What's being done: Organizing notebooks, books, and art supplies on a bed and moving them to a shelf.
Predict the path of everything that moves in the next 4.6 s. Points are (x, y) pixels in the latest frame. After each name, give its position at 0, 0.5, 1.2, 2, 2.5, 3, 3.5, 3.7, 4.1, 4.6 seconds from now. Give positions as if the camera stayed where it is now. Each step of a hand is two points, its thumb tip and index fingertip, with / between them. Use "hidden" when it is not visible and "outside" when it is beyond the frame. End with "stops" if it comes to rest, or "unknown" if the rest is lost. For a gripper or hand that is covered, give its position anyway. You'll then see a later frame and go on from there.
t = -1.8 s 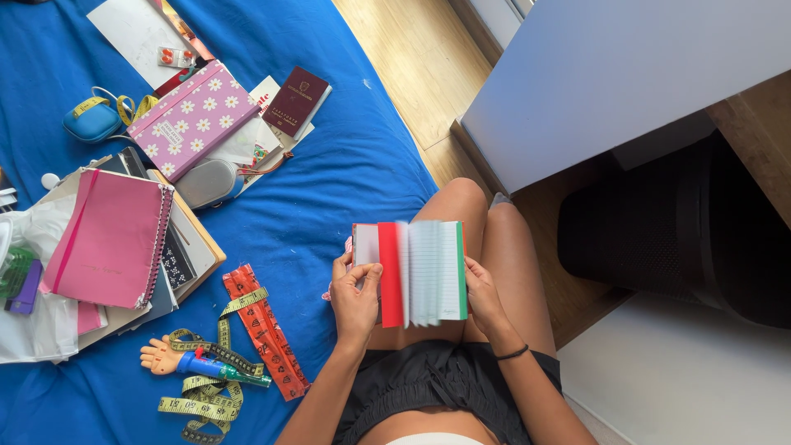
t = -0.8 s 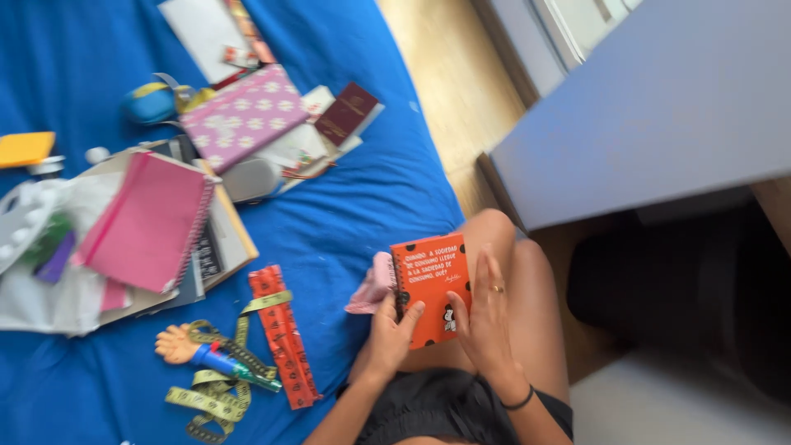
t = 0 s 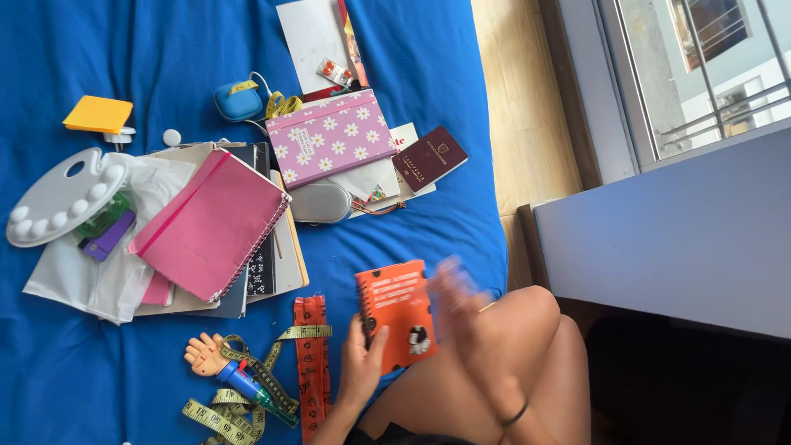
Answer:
small orange spiral notebook: (397, 315) (419, 326) (449, 274) stops
pink striped cloth: (445, 362) (455, 388) (478, 285) (461, 325) (534, 375) (640, 368) (668, 392) (669, 421) (631, 375) (579, 395)
lilac daisy notebook: (330, 137) (330, 137) (338, 155) (481, 291) (540, 374) (564, 389) (559, 411) outside (581, 438) (567, 381)
left hand: (387, 328)/(385, 315) (401, 333)/(400, 323) (367, 174)/(369, 175) (442, 302)/(439, 287) (507, 350)/(511, 339) (545, 355)/(545, 346) (543, 371)/(542, 363) (544, 409)/(541, 415) (565, 437)/(571, 413) (546, 347)/(550, 343)
right hand: (461, 313)/(459, 290) (466, 379)/(448, 380) (474, 296)/(484, 301) (491, 345)/(494, 333) (658, 363)/(658, 356) (612, 394)/(609, 393) (658, 395)/(644, 388) (666, 418)/(661, 395) (630, 387)/(634, 381) (578, 411)/(574, 395)

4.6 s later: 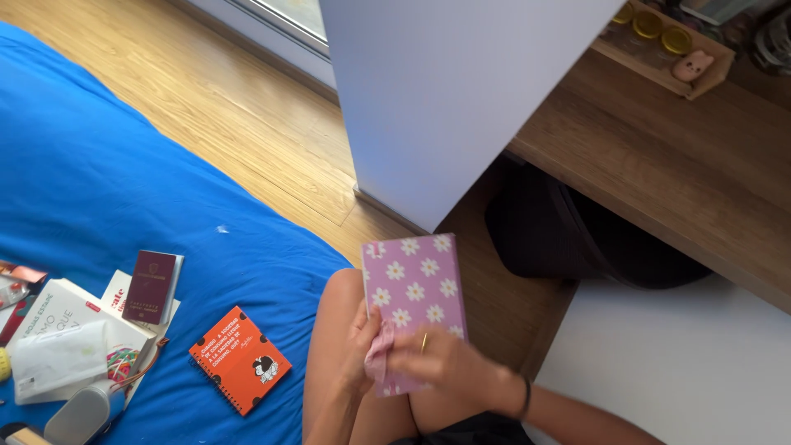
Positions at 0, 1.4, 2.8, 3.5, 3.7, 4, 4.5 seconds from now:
small orange spiral notebook: (240, 360) (240, 360) (319, 391) (315, 418) (303, 444) stops
pink striped cloth: (381, 354) hidden (413, 357) (424, 348) (413, 343) (348, 370) (295, 283)
lilac daisy notebook: (415, 309) (363, 326) (306, 396) (306, 403) (293, 422) stops
left hand: (375, 306)/(389, 288) (364, 344)/(335, 323) (338, 387)/(333, 380) (347, 391)/(325, 416) (328, 395)/(318, 425) (303, 405)/(300, 432) (312, 413)/(306, 428)
right hand: (402, 356)/(383, 353) (420, 267)/(411, 265) (387, 346)/(383, 336) (395, 340)/(412, 333) (386, 330)/(403, 325) (331, 359)/(333, 350) (279, 258)/(281, 231)

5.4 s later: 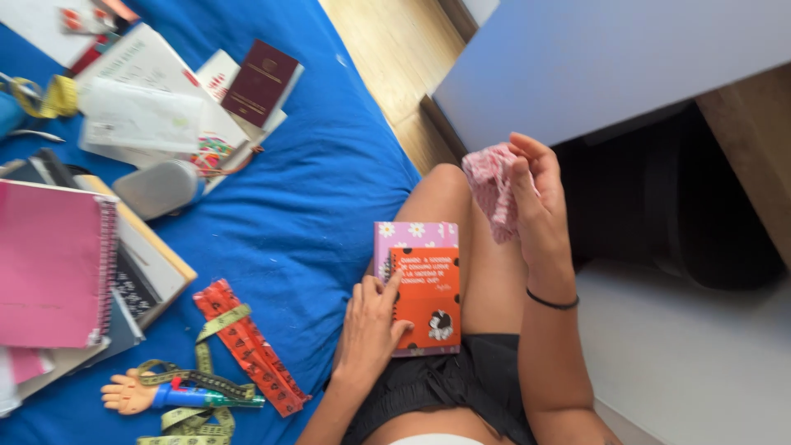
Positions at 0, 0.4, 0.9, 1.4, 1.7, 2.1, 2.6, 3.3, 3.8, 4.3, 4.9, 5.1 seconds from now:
pink striped cloth: (497, 188) (472, 196) (416, 200) (408, 193) (404, 197) (407, 211) (445, 219) (452, 237) (554, 312) (603, 249) (591, 274) (555, 278)
white paperback book: (167, 101) (167, 101) (167, 101) (167, 101) (167, 101) (197, 108) (153, 111) (231, 120) (561, 239) (570, 303) (554, 266) (547, 239)
translucent white pouch: (140, 119) (140, 119) (140, 119) (49, 151) (26, 125) stops
left hand: (408, 326)/(395, 269) (397, 276)/(383, 257) (282, 141)/(274, 132) (218, 111)/(138, 113) (206, 130)/(133, 143) (215, 135)/(139, 142) (153, 120)/(132, 124) (215, 141)/(193, 136) (509, 259)/(508, 226) (504, 318)/(518, 273) (512, 259)/(505, 246) (499, 246)/(491, 229)
right hand: (519, 161)/(514, 138) (475, 183)/(488, 142) (415, 208)/(427, 145) (405, 205)/(423, 149) (400, 210)/(417, 156) (404, 225)/(423, 171) (442, 233)/(462, 184) (451, 241)/(463, 196) (580, 281)/(574, 265) (583, 270)/(591, 254) (579, 284)/(601, 264) (542, 267)/(560, 242)

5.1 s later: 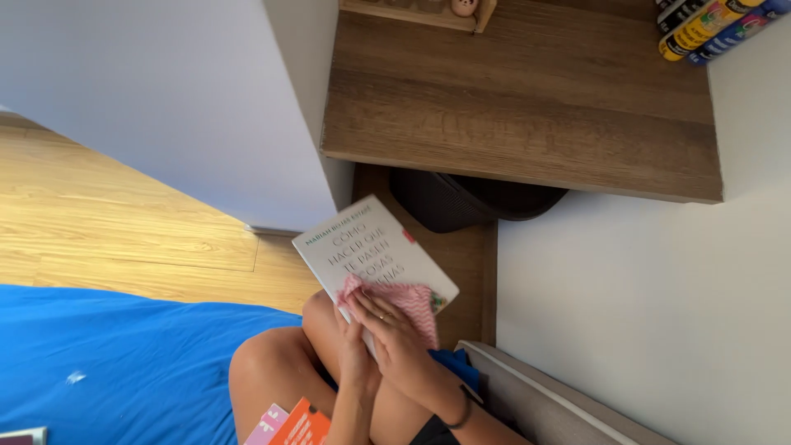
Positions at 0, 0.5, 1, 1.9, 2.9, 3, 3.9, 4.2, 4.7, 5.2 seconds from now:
small orange spiral notebook: (304, 426) (304, 426) (304, 426) (304, 426) outside outside outside outside outside outside
pink striped cloth: (398, 307) (422, 255) (421, 261) (418, 272) (212, 377) (208, 374) (233, 388) (219, 395) (219, 409) outside
lilac daisy notebook: (267, 428) (267, 428) (267, 428) outside outside outside outside outside outside outside
white paperback book: (374, 267) (377, 289) (371, 295) (341, 324) outside outside outside stops
left hand: (354, 307)/(348, 287) (355, 315)/(354, 294) (370, 318)/(366, 298) (321, 389)/(265, 384) outside outside outside outside outside outside
right hand: (383, 306)/(368, 280) (424, 258)/(420, 250) (403, 276)/(385, 277) (390, 259)/(387, 250) (194, 386)/(198, 376) (193, 387)/(193, 375) (234, 387)/(206, 379) (222, 395)/(196, 394) (229, 408)/(193, 405) outside

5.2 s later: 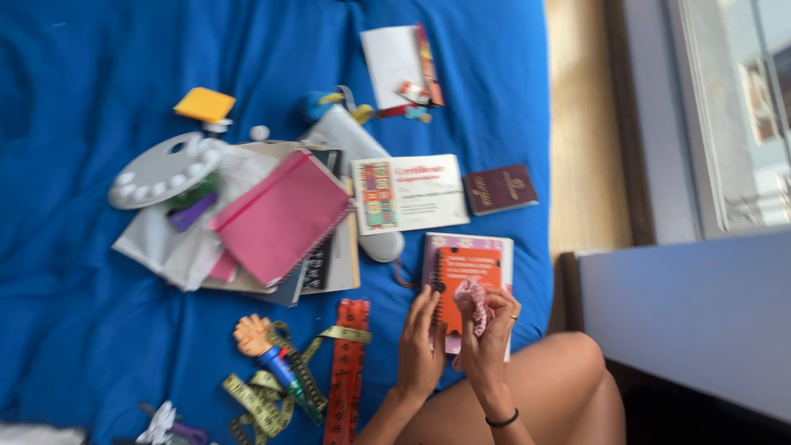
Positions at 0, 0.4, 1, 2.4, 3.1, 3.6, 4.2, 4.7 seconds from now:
pink striped cloth: (471, 305) (405, 313) (384, 318) (378, 300) (326, 297) (360, 288) (504, 393) outside
black patterned notebook: (318, 262) (318, 262) (318, 262) (318, 262) (306, 213) (308, 225) (438, 307) outside
pink spiral notebook: (283, 218) (287, 214) (247, 204) (240, 199) (235, 201) (235, 204) (206, 224) hidden
dark blue notebook: (288, 289) (300, 259) (313, 224) (307, 186) (299, 183) (303, 183) (280, 237) hidden
left hand: (442, 323)/(431, 293) (335, 257)/(319, 239) (351, 268)/(334, 261) (302, 254)/(311, 226) (282, 263)/(285, 233) (282, 259)/(286, 233) (340, 294)/(387, 281) (545, 391)/(553, 394)
right hand: (468, 303)/(483, 297) (396, 312)/(410, 303) (374, 317)/(385, 307) (368, 300)/(376, 282) (303, 274)/(305, 283) (345, 262)/(346, 263) (502, 354)/(496, 351) outside

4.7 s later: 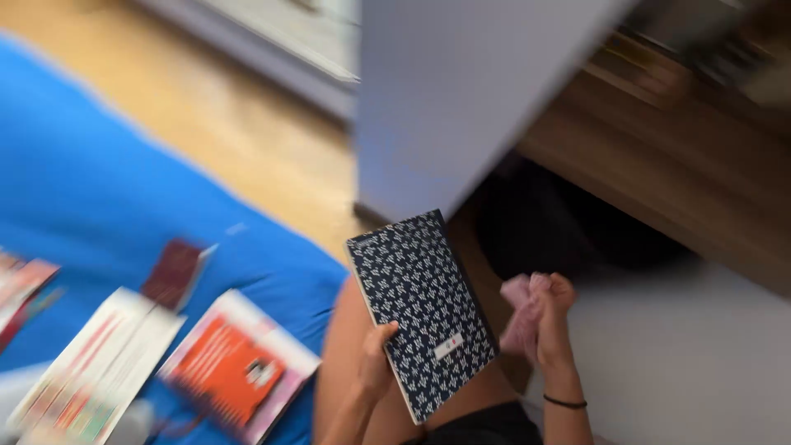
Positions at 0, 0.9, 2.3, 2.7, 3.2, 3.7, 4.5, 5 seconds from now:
pink striped cloth: (524, 315) (545, 297) (531, 285) (481, 307) (490, 306) (509, 302) (498, 261) (541, 331)
black patterned notebook: (423, 315) (605, 266) (658, 304) (575, 338) (575, 352) (668, 270) (594, 273) (654, 252)
left hand: (392, 324)/(406, 312) (464, 296)/(460, 284) (445, 324)/(453, 331) (442, 324)/(450, 333) (455, 327)/(461, 331) (447, 286)/(461, 272) (431, 302)/(450, 301) (465, 340)/(480, 311)
right hand: (526, 296)/(535, 296) (557, 295)/(556, 289) (592, 292)/(547, 313) (483, 324)/(475, 319) (500, 314)/(486, 320) (512, 328)/(506, 299) (491, 284)/(485, 265) (559, 283)/(513, 276)

